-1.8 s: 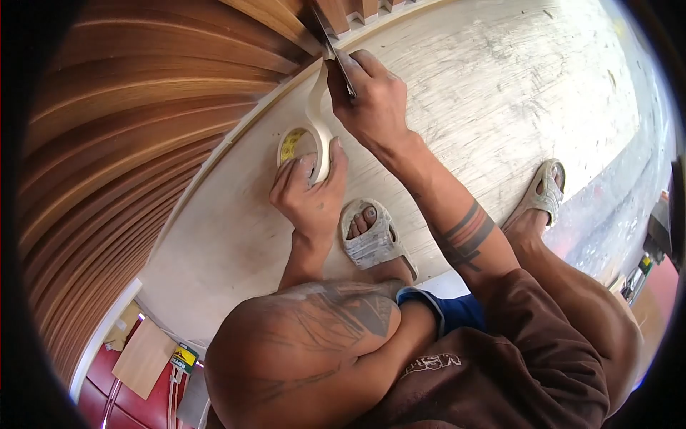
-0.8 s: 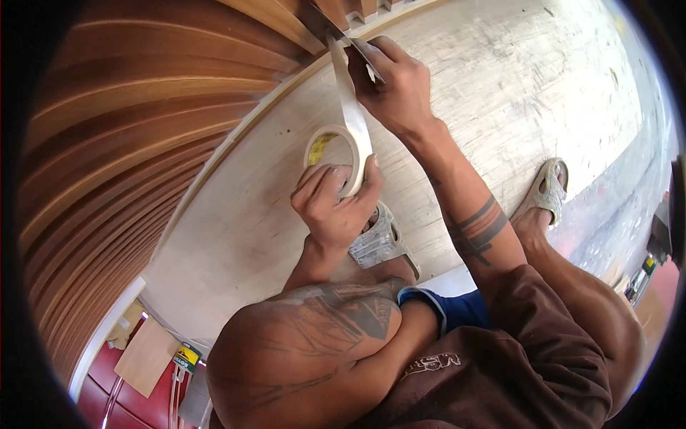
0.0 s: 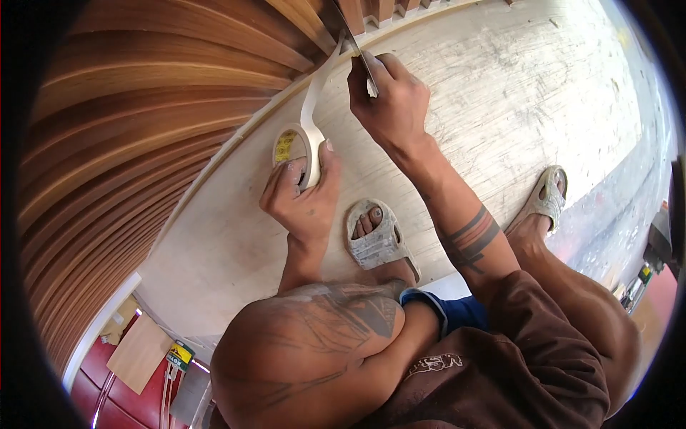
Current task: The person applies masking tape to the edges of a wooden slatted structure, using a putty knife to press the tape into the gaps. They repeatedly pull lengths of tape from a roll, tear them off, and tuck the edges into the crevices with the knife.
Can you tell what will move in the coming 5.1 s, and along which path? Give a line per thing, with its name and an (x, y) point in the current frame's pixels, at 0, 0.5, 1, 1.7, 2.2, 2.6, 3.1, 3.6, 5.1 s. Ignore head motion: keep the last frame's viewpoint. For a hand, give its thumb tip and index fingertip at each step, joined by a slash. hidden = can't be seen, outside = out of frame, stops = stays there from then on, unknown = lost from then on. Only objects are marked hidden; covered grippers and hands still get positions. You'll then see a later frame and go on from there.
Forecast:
masking tape roll: (299, 157) (298, 157) (300, 154) (279, 206) (270, 177) (291, 161) (302, 158) (277, 161) hidden
flat metal putty knife: (357, 51) (350, 54) (345, 52) (399, 56) (400, 112) (406, 168) (369, 176) (457, 185) hidden
left hand: (325, 144)/(316, 162) (329, 147)/(315, 164) (329, 143)/(315, 161) (287, 209)/(284, 222) (268, 176)/(279, 195) (289, 161)/(289, 186) (313, 158)/(307, 167) (304, 165)/(290, 160) (439, 211)/(455, 143)
right hand: (354, 74)/(358, 53) (352, 80)/(357, 48) (351, 67)/(353, 46) (382, 64)/(384, 64) (408, 116)/(406, 96) (407, 152)/(407, 145) (349, 123)/(358, 120) (408, 152)/(412, 148) (502, 217)/(522, 209)

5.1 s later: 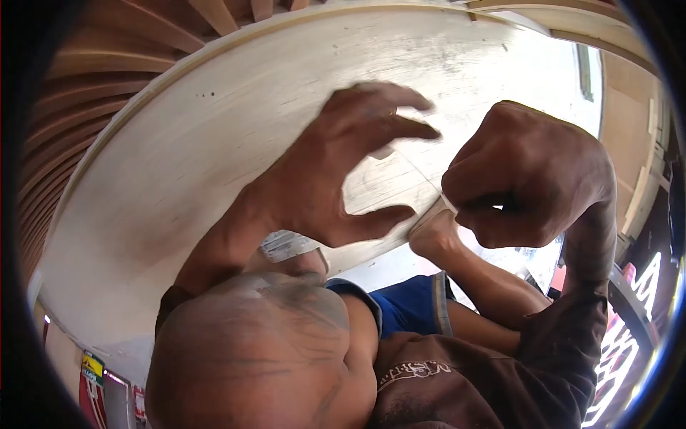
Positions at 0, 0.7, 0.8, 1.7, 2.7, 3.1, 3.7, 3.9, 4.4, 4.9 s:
masking tape roll: hidden (397, 145) (363, 125) (352, 127) (311, 102) (318, 72) (351, 98) (336, 84) (260, 132) (228, 108)
flat metal putty knife: hidden (521, 207) (507, 200) hidden (469, 191) (441, 177) (446, 204) (460, 212) (473, 146) (340, 82)
left hand: (396, 202)/(437, 133) (428, 164)/(438, 147) (427, 162)/(435, 143) (402, 121)/(404, 110) (369, 100)/(373, 78) (370, 104)/(370, 88) (379, 133)/(320, 57) (362, 127)/(311, 86) (302, 147)/(281, 143) (269, 128)/(257, 115)
right hand: (473, 213)/(494, 207) (472, 178)/(462, 127) (471, 169)/(461, 132) (442, 160)/(473, 164) (413, 130)/(419, 96) (413, 110)/(412, 92) (442, 115)/(448, 97) (452, 120)/(457, 99) (450, 62)/(447, 43) (345, 21)/(351, 17)

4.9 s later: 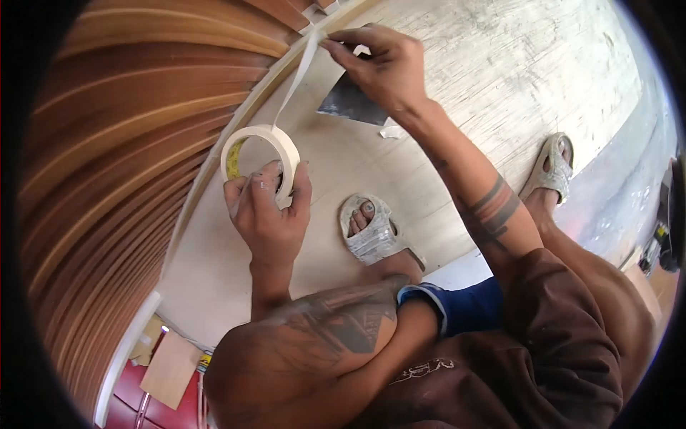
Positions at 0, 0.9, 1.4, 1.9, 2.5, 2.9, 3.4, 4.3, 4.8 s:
masking tape roll: (259, 164) (257, 163) (270, 168) (271, 167) (277, 160) (279, 157) (293, 154) (273, 154) (277, 155)
flat metal putty knife: (354, 99) (317, 94) (319, 96) (312, 95) (311, 91) (310, 88) (306, 88) (369, 132) (395, 141)
left hand: (303, 164)/(282, 162) (289, 161)/(272, 158) (310, 164)/(288, 163) (311, 163)/(289, 162) (315, 160)/(295, 157) (317, 153)/(297, 151) (338, 148)/(320, 156) (309, 140)/(290, 150) (314, 139)/(295, 151)
right hand: (324, 44)/(330, 35) (299, 44)/(305, 33) (304, 40)/(312, 31) (293, 45)/(312, 46) (294, 39)/(312, 38) (294, 38)/(311, 42) (294, 38)/(313, 45) (320, 80)/(366, 97) (370, 129)/(373, 97)

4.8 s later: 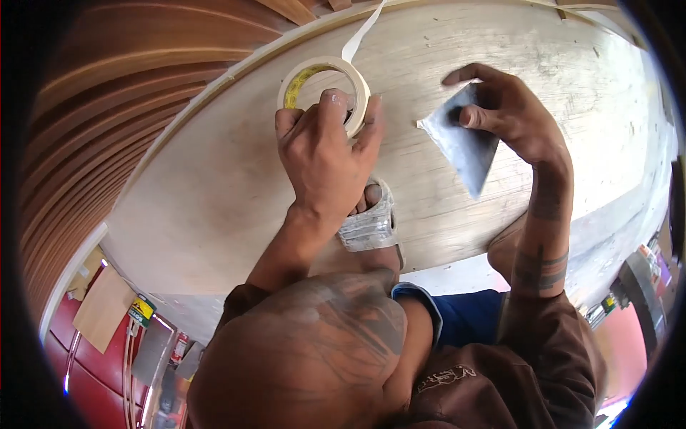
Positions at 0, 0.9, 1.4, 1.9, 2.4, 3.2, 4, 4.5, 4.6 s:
flat metal putty knife: (463, 139) (412, 68) (399, 68) (396, 65) (400, 64) (437, 142) (459, 26) (440, 18) (432, 17)
right hand: (459, 119)/(447, 86) outside outside/(418, 4) outside outside (426, 116)/(430, 100) (458, 47)/(472, 25) (440, 23)/(448, 0) (433, 23)/outside

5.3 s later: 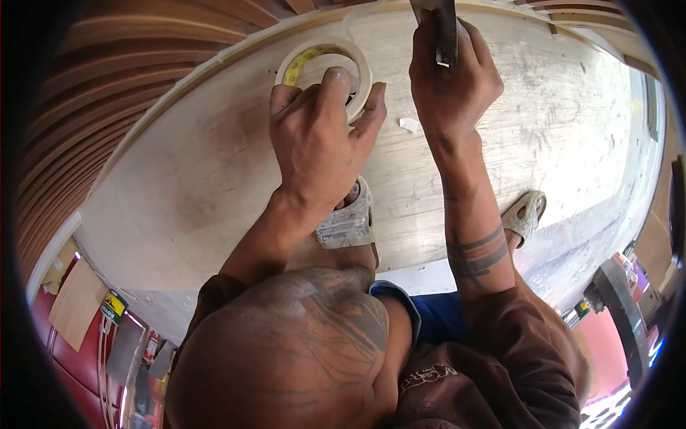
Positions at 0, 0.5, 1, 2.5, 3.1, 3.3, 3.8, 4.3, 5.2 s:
masking tape roll: (324, 83) (369, 90) (360, 85) (358, 84) (366, 84) (359, 85) (328, 86) (275, 66) (268, 58)
flat metal putty knife: (438, 26) (445, 25) (446, 19) (416, 6) (447, 9) (432, 9) (433, 8) (433, 11) (441, 28)
left hand: (378, 90)/(358, 85) (413, 117)/(398, 111) (406, 114)/(393, 107) (400, 106)/(387, 100) (402, 106)/(390, 101) (393, 109)/(383, 101) (368, 96)/(352, 100) (321, 67)/(299, 74) (324, 34)/(294, 49)
right hand: (430, 24)/(436, 7) (436, 14)/outside (422, 17)/outside (407, 34)/(417, 2) (448, 30)/(452, 10) (436, 31)/(441, 9) (433, 32)/(435, 9) (430, 34)/(435, 8) (430, 40)/(439, 26)

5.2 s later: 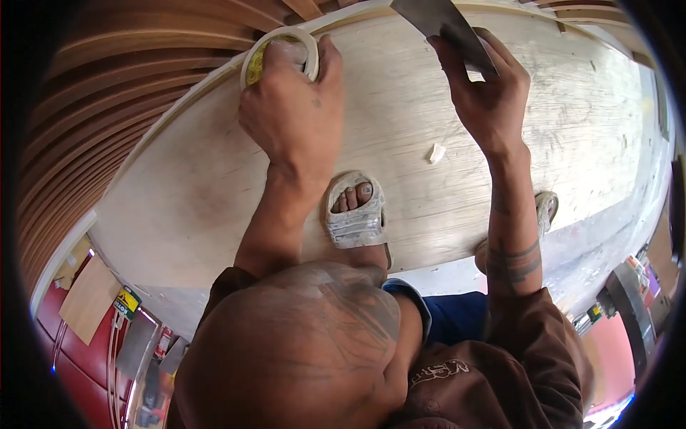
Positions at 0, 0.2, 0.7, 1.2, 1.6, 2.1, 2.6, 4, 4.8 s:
masking tape roll: (279, 64) (278, 62) (280, 62) (295, 70) (299, 70) (302, 65) (305, 68) (332, 64) (331, 59)
flat metal putty knife: (445, 30) (439, 23) (429, 20) (378, 31) (375, 23) (438, 2) (441, 14) (394, 12) (449, 83)
left hand: (331, 39)/(304, 55) (327, 37)/(300, 52) (330, 41)/(304, 59) (348, 64)/(321, 69) (346, 62)/(317, 73) (356, 58)/(323, 68) (366, 60)/(328, 69) (367, 103)/(350, 62) (374, 80)/(354, 61)
right hand: (435, 43)/(443, 29) (429, 35)/(435, 20) (419, 31)/(423, 14) (379, 49)/(386, 22) (379, 48)/(388, 19) (444, 15)/(452, 5) (435, 28)/(445, 18) (385, 35)/(392, 13) (466, 110)/(454, 68)

